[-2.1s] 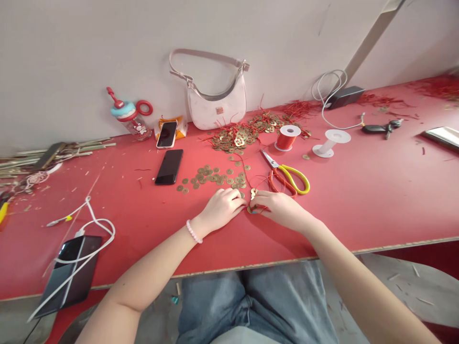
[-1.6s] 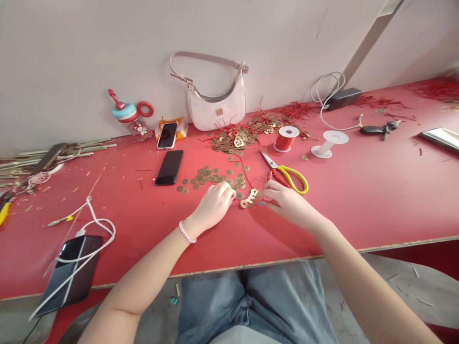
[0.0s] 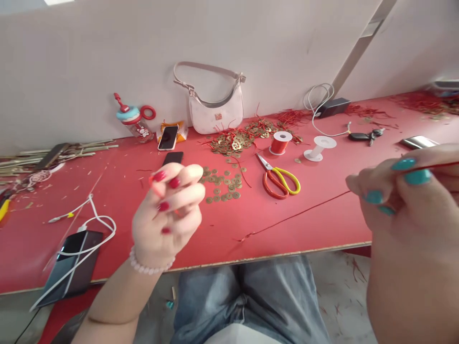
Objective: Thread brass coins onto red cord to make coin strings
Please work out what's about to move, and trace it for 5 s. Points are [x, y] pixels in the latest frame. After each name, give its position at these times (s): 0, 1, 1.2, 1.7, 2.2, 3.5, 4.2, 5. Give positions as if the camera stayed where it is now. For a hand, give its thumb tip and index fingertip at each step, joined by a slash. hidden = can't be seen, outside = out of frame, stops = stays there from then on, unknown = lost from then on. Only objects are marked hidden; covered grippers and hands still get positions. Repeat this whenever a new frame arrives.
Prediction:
brass coin cluster on red cord: [246, 237] [241, 217] [241, 217] [240, 217] [240, 217] [241, 210] [220, 163] [214, 181]
left hand: [161, 173]/[175, 188] [226, 211]/[227, 209] [225, 208]/[224, 209] [225, 202]/[226, 203] [228, 210]/[228, 211] [208, 157]/[217, 155] [205, 108]/[217, 120] [200, 141]/[218, 148]
right hand: [395, 167]/[394, 166] [251, 212]/[251, 217] [250, 212]/[251, 219] [246, 210]/[244, 215] [244, 210]/[241, 214] [223, 158]/[220, 162] [213, 109]/[206, 114] [203, 133]/[198, 154]

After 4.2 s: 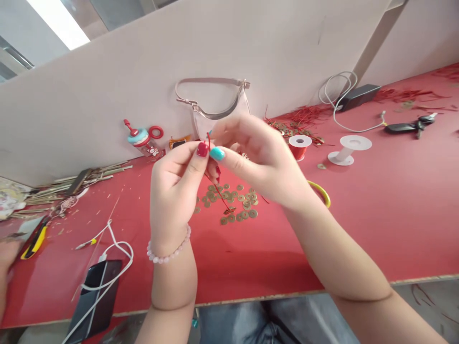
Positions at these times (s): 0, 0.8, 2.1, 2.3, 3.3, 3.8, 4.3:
brass coin cluster on red cord: [229, 210] [226, 216] [221, 209] [222, 210] [219, 208] stops
left hand: [205, 146]/[221, 153] [205, 168]/[226, 170] [220, 200]/[224, 204] [220, 199]/[224, 204] [220, 200]/[225, 204] [219, 200]/[223, 202] [218, 200]/[222, 201]
right hand: [215, 149]/[208, 149] [206, 173]/[203, 190] [242, 134]/[239, 144] [243, 141]/[243, 151] [221, 194]/[225, 199] [220, 196]/[224, 203] [221, 194]/[220, 200]

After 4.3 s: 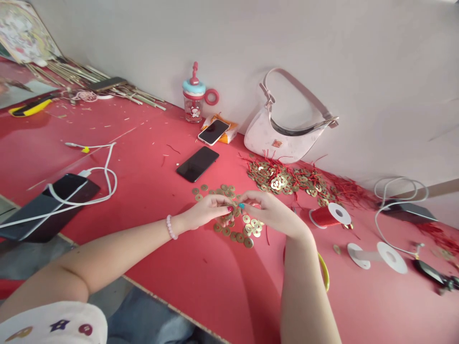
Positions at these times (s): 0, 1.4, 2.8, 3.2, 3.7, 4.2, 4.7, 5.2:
left hand: [235, 209]/[235, 212] [233, 220]/[231, 225] [232, 212]/[230, 215] [232, 212]/[231, 213] [234, 218]/[234, 220] [235, 212]/[236, 213] [235, 212]/[237, 213] [234, 210]/[237, 209]
right hand: [244, 207]/[237, 211] [260, 215]/[251, 214] [251, 213]/[245, 211] [252, 213]/[242, 215] [246, 205]/[233, 207] [245, 208]/[236, 212] [246, 210]/[235, 212] [250, 212]/[240, 212]

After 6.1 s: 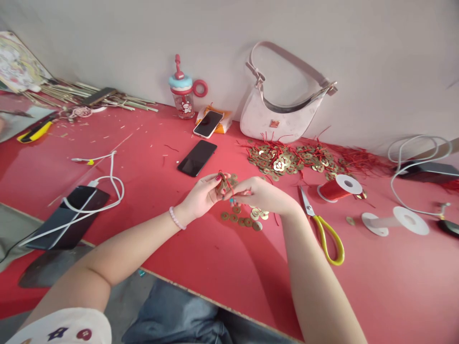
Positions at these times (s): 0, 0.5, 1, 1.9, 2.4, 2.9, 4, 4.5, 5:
brass coin cluster on red cord: [224, 187] [219, 182] [224, 185] [234, 188] [233, 191] [235, 193] [238, 200] stops
left hand: [222, 176]/[226, 178] [219, 173]/[221, 173] [226, 180]/[230, 177] [230, 187]/[234, 184] [231, 191]/[235, 188] [232, 193]/[236, 192] [238, 199]/[242, 196] stops
right hand: [238, 198]/[225, 202] [270, 189]/[258, 178] [285, 171]/[279, 176] [254, 193]/[261, 202] [243, 191]/[233, 187] [242, 190]/[238, 191] [256, 167]/[260, 167] [246, 196]/[245, 194] [243, 194]/[243, 196]

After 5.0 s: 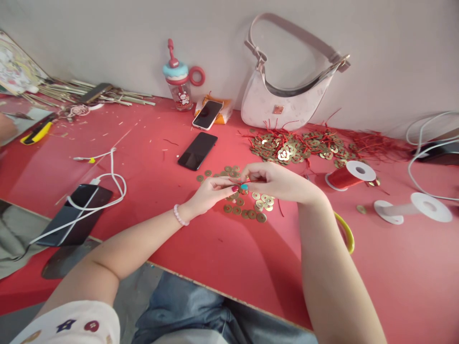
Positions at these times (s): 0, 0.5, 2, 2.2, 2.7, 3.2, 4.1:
brass coin cluster on red cord: [239, 192] [239, 194] [240, 195] [240, 194] [232, 183] [231, 180] [234, 184]
left hand: [238, 189]/[243, 188] [239, 194]/[246, 187] [236, 197]/[243, 194] [236, 197]/[245, 194] [229, 181]/[235, 175] [227, 177]/[232, 173] [230, 183]/[235, 179]
right hand: [245, 185]/[245, 188] [243, 183]/[243, 185] [249, 180]/[252, 185] [247, 182]/[246, 187] [242, 183]/[235, 186] [251, 190]/[247, 196] [242, 177]/[231, 176]

